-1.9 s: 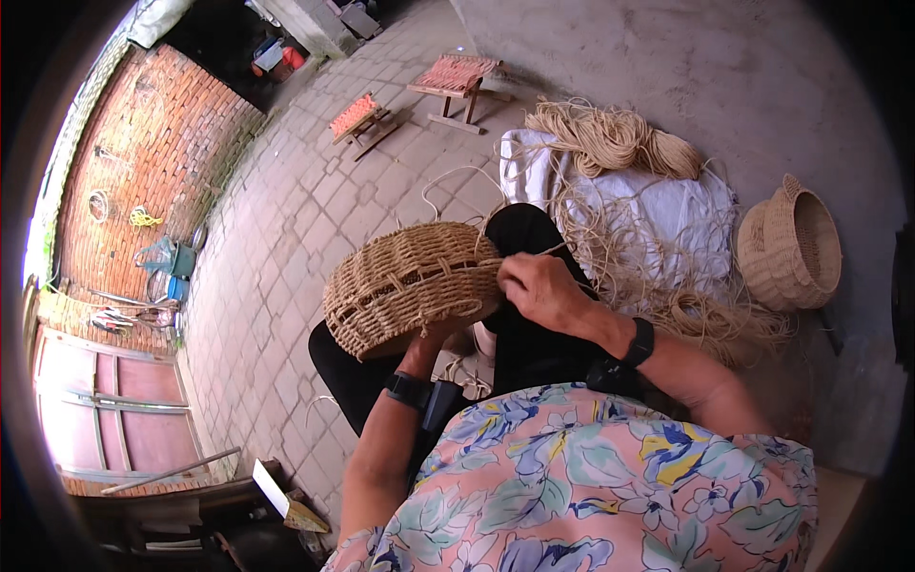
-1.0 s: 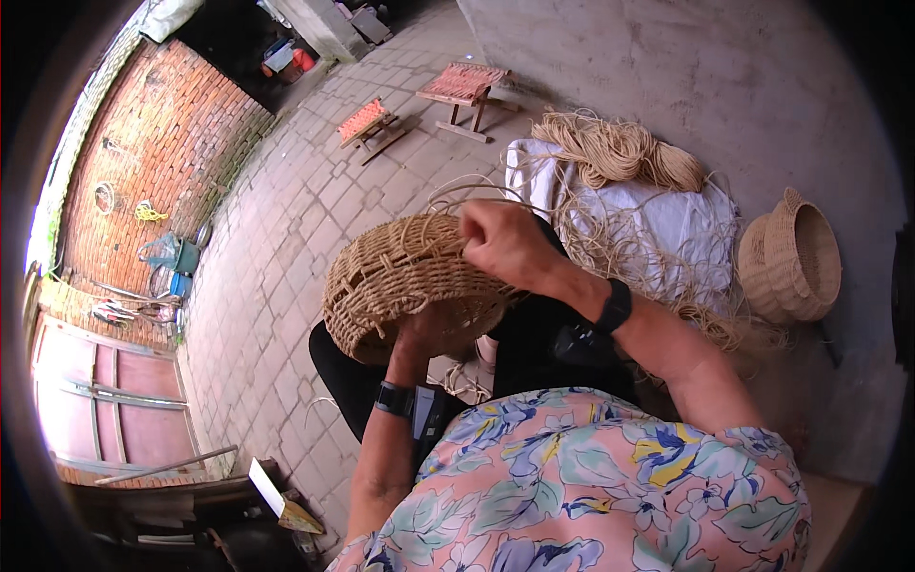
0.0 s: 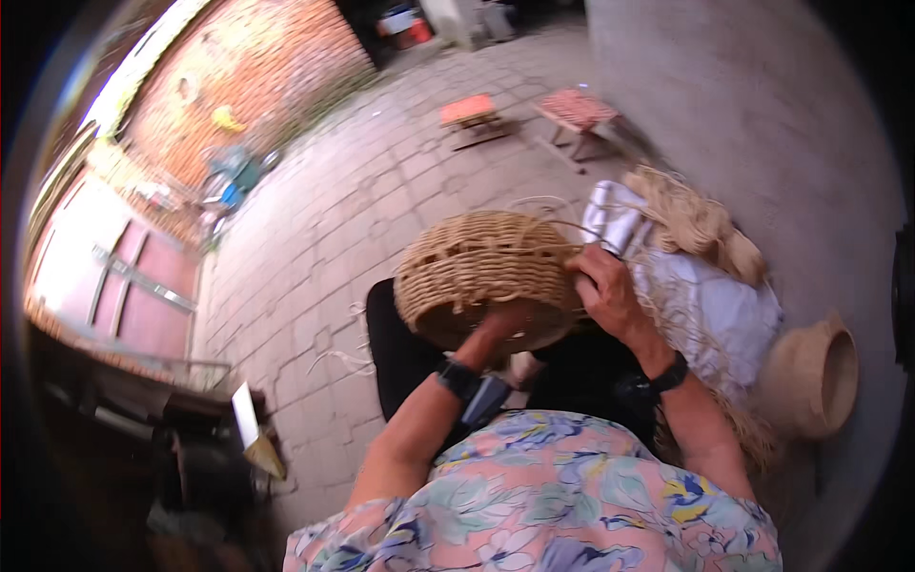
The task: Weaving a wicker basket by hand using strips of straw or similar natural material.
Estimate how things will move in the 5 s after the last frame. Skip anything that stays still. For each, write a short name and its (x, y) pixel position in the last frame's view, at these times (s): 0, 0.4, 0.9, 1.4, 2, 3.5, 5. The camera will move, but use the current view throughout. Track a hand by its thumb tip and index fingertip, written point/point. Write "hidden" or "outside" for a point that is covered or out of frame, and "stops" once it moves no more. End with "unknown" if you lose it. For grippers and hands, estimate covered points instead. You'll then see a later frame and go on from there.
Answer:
partly woven straw basket: (486, 280) (471, 282) (467, 282) (469, 284) (476, 287) (466, 285) (477, 291)
long straw weaving strand: (566, 223) (569, 216) (574, 213) (618, 301) (625, 301) (485, 255) (567, 306)
left hand: (516, 304)/(521, 286) (530, 302)/(537, 287) (515, 314)/(523, 294) (501, 319)/(512, 298) (444, 337)/(457, 314) (435, 271)/(471, 251) (499, 290)/(525, 286)
right hand: (579, 277)/(569, 268) (562, 275)/(562, 268) (560, 273)/(560, 265) (685, 323)/(685, 319) (677, 323)/(680, 328) (507, 263)/(490, 252) (577, 311)/(578, 314)

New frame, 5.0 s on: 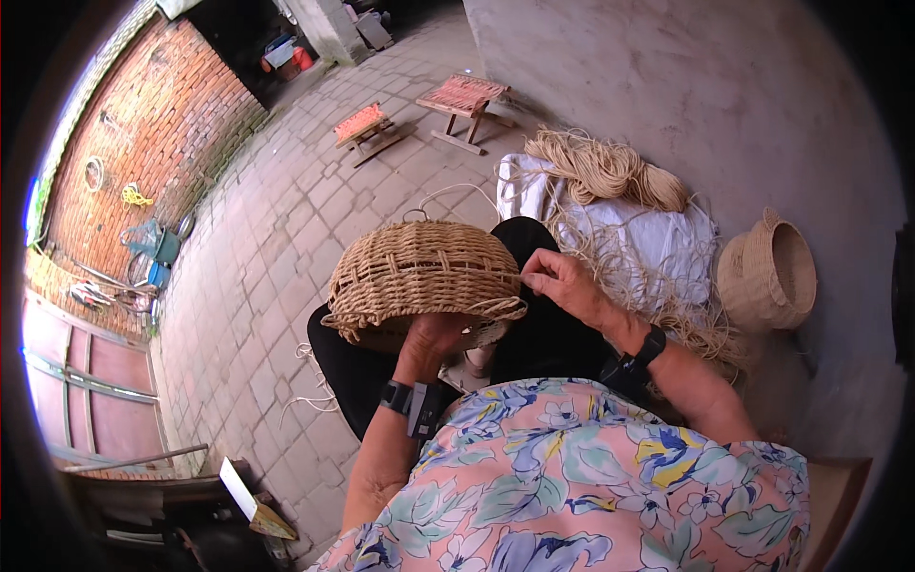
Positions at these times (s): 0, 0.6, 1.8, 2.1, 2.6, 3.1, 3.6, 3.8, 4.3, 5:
long straw weaving strand: (515, 277) (472, 266) (523, 236) (507, 277) (522, 274) (522, 225) (525, 226) (524, 227) (536, 234) (519, 232)
left hand: (446, 278)/(470, 269) (468, 290)/(471, 280) (474, 319)/(469, 287) (481, 327)/(483, 296) (486, 331)/(487, 296) (472, 311)/(475, 295) (469, 316)/(470, 294) (470, 318)/(473, 298) (476, 316)/(481, 299) (417, 265)/(439, 252)
right hand: (525, 280)/(527, 283) (485, 266)/(493, 263) (502, 276)/(504, 267) (522, 276)/(524, 281) (530, 278)/(535, 279) (514, 285)/(517, 288) (504, 283)/(512, 284) (510, 277)/(512, 285) (523, 289)/(523, 287) (477, 256)/(475, 249)

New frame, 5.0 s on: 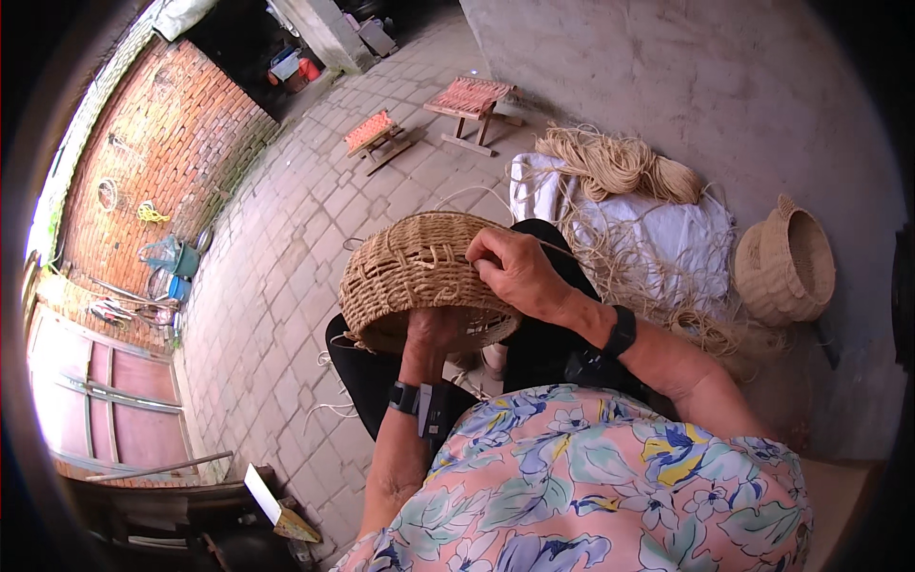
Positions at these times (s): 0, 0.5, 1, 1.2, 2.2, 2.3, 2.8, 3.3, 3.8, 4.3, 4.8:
long straw weaving strand: (523, 237) (467, 209) (474, 254) (525, 260) (508, 284) (507, 284) (520, 302) (564, 302) (570, 322) (547, 315) (554, 323)
right hand: (482, 263)/(479, 257) (477, 252)/(480, 243) (491, 257)/(498, 249) (547, 265)/(556, 261) (493, 272)/(501, 272) (495, 270)/(506, 269) (507, 269)/(517, 259) (576, 272)/(582, 262) (587, 272)/(587, 277) (505, 272)/(508, 258) (496, 263)/(500, 250)

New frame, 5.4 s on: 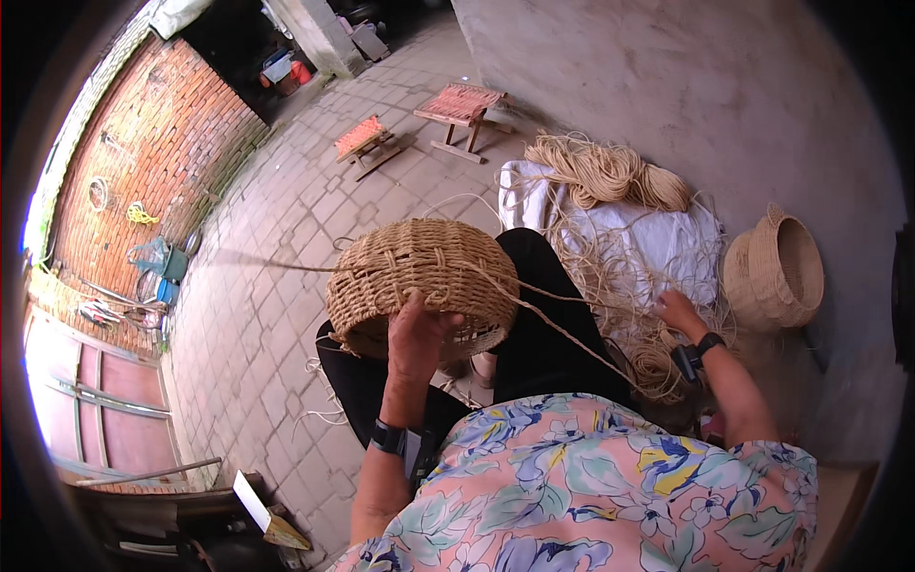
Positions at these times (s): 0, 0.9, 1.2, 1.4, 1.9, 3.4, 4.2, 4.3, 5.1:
long straw weaving strand: (569, 336) (575, 329) (551, 311) (543, 290) (473, 263) (506, 249) (511, 230) stops
left hand: (414, 296)/(427, 274) (411, 296)/(434, 275) (414, 297)/(437, 273) (416, 301)/(439, 273) (469, 309)/(460, 283) (472, 323)/(473, 289) (475, 312)/(477, 289) (472, 310)/(473, 289) (490, 308)/(488, 293)
right hand: (653, 306)/(659, 304) (674, 310)/(678, 313) (572, 280)/(570, 289) (559, 282)/(560, 291) (496, 262)/(490, 259) (502, 283)/(501, 271) (514, 283)/(517, 276) (510, 282)/(513, 274) (522, 292)/(524, 288)

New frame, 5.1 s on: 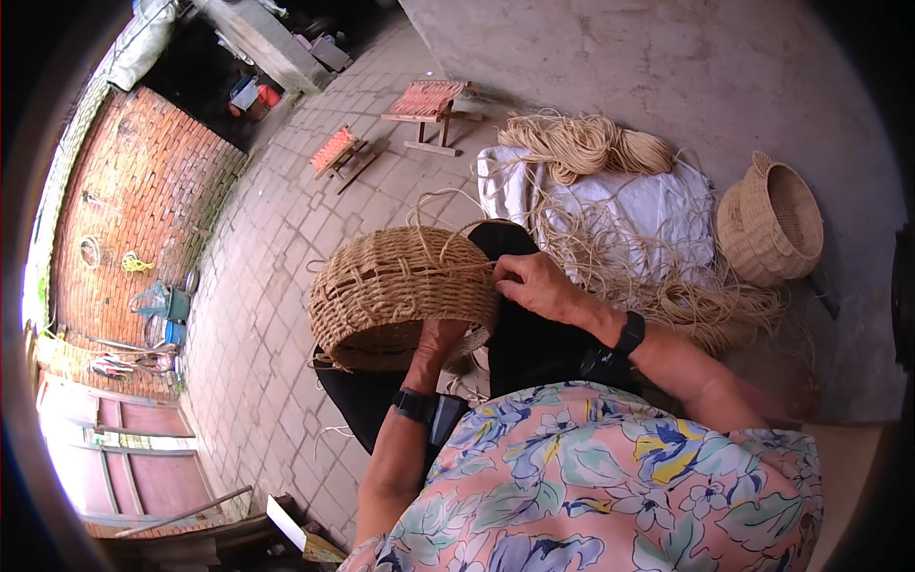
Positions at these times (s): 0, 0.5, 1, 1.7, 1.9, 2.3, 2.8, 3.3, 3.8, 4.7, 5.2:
long straw weaving strand: (475, 223) (474, 225) (458, 207) (539, 246) (565, 261) (449, 285) (565, 253) (442, 281) (431, 278) (355, 296) (366, 282)
left hand: (475, 305)/(471, 291) (472, 308)/(469, 293) (470, 289)/(469, 274) (390, 315)/(402, 289) (389, 318)/(400, 293) (395, 310)/(406, 286) (404, 321)/(413, 297) (440, 316)/(443, 297) (422, 296)/(436, 278) (468, 311)/(462, 282) (466, 312)/(457, 280)
right hand: (499, 287)/(501, 282) (497, 284)/(496, 278) (476, 261)/(480, 252) (623, 230)/(626, 227) (696, 245)/(703, 242) (474, 288)/(485, 285) (682, 256)/(686, 252) (455, 282)/(458, 272) (432, 272)/(436, 266) (365, 289)/(353, 294) (376, 271)/(367, 276)

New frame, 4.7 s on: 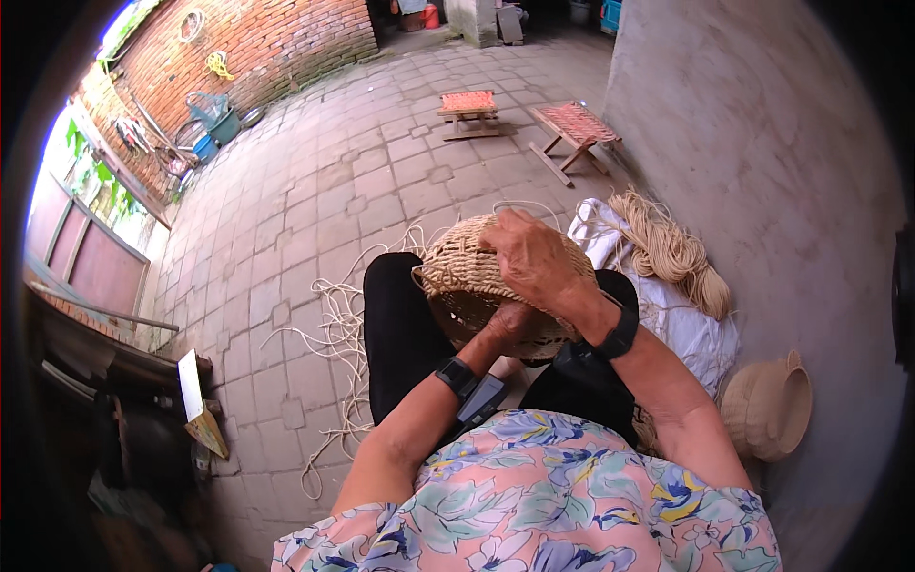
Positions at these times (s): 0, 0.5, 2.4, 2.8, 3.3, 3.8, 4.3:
long straw weaving strand: (493, 243) (513, 240) (590, 252) (585, 248) (585, 250) (600, 250) (609, 263)
left hand: (551, 321)/(559, 295) (547, 321)/(558, 291) (500, 307)/(505, 289) (521, 330)/(526, 298) (522, 311)/(528, 297) (527, 313)/(532, 298) (526, 324)/(536, 305)
right hand: (509, 244)/(492, 240) (531, 238)/(517, 236) (578, 268)/(574, 261) (574, 289)/(579, 284) (579, 293)/(583, 291) (572, 291)/(584, 285) (581, 297)/(586, 292)

